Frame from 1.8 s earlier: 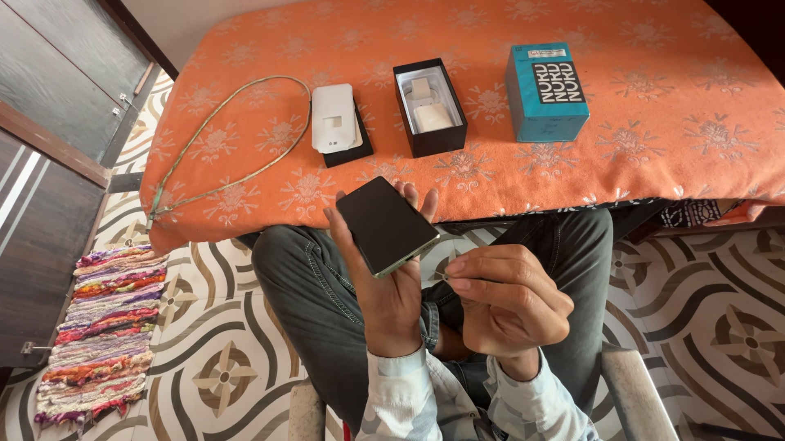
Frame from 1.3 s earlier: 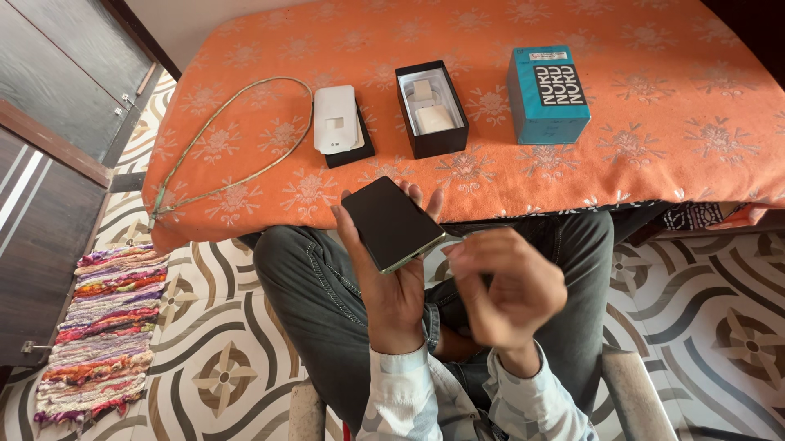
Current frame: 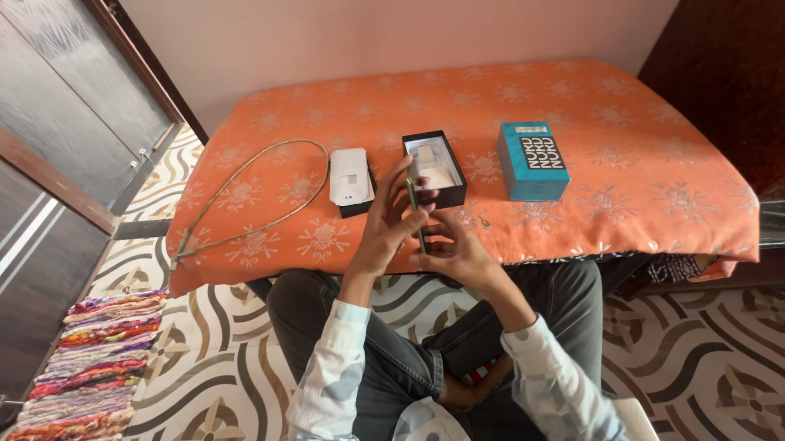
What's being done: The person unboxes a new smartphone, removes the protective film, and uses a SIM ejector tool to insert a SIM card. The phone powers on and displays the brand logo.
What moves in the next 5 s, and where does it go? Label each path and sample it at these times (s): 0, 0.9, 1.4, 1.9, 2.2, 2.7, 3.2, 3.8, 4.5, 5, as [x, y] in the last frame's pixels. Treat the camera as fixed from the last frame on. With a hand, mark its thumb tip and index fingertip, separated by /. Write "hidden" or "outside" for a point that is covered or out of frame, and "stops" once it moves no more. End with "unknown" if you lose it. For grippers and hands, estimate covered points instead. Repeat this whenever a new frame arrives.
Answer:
green smartphone: [415, 211] [441, 221] [435, 216] [425, 226] [420, 230] [422, 225] [442, 219] [452, 233] [432, 215] [428, 217]
left hand: [427, 213]/[408, 158] [419, 216]/[413, 187] [445, 252]/[393, 157] [409, 247]/[382, 155] [382, 235]/[386, 156] [390, 223]/[391, 157] [445, 236]/[418, 167] [409, 231]/[406, 166] [410, 210]/[383, 162] [403, 213]/[381, 161]
right hand: [418, 259]/[428, 213] [454, 251]/[450, 219] [458, 254]/[451, 219] [438, 287]/[429, 244] [422, 304]/[407, 254] [428, 302]/[415, 245] [447, 268]/[455, 217] [495, 233]/[444, 238] [503, 228]/[462, 238] [488, 248]/[464, 228]

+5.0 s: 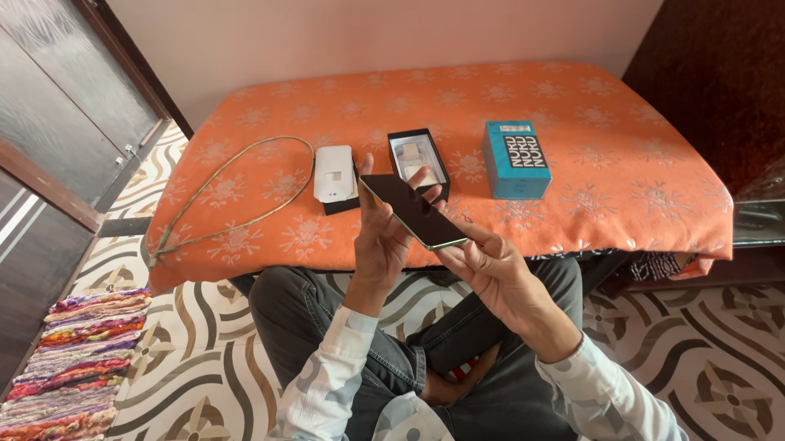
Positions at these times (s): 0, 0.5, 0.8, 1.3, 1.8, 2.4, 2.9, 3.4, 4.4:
green smartphone: [413, 212] [413, 216] [415, 215] [409, 208] [433, 220] [433, 235] [427, 241] [426, 250] [416, 265]
left hand: [388, 207]/[368, 157] [392, 212]/[364, 153] [397, 213]/[361, 152] [406, 212]/[350, 155] [443, 234]/[366, 199] [454, 258]/[370, 230] [449, 272]/[365, 244] [447, 287]/[357, 258] [346, 298]/[357, 207]
right hand: [472, 243]/[449, 225] [461, 249]/[442, 225] [463, 251]/[443, 226] [466, 241]/[448, 219] [475, 241]/[470, 199] [495, 249]/[478, 199] [499, 256]/[477, 201] [512, 264]/[482, 203] [509, 284]/[477, 201]

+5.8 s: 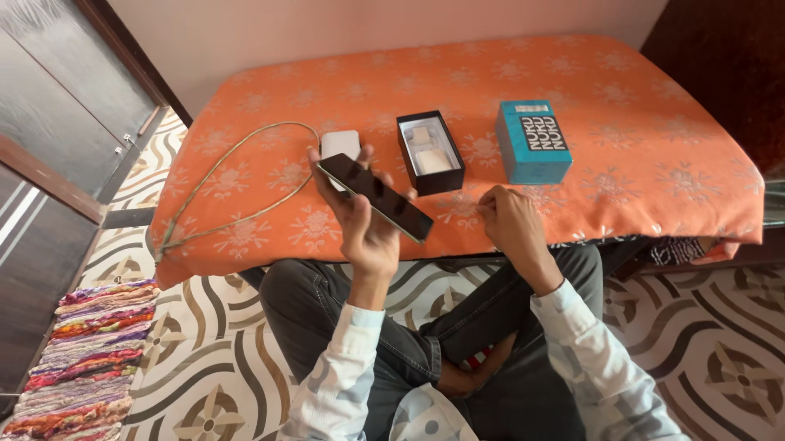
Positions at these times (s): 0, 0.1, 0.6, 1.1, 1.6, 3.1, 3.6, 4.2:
green smartphone: [374, 197] [380, 198] [385, 222] [391, 232] [388, 233] [380, 226] [369, 221] [395, 234]
metal SIM ejector pin: hidden hidden [460, 272] [436, 281] [428, 280] [439, 273] [446, 272] [479, 248]
left hand: [361, 194]/[306, 152] [370, 201]/[311, 151] [394, 253]/[307, 186] [420, 283]/[327, 216] [423, 285]/[329, 226] [408, 267]/[312, 218] [388, 255]/[287, 207] [367, 238]/[339, 146]
right hand: [478, 205]/[486, 202] [483, 206]/[486, 202] [482, 260]/[482, 244] [441, 277]/[455, 271] [435, 279]/[447, 271] [448, 276]/[452, 266] [460, 274]/[459, 265] [498, 255]/[489, 243]

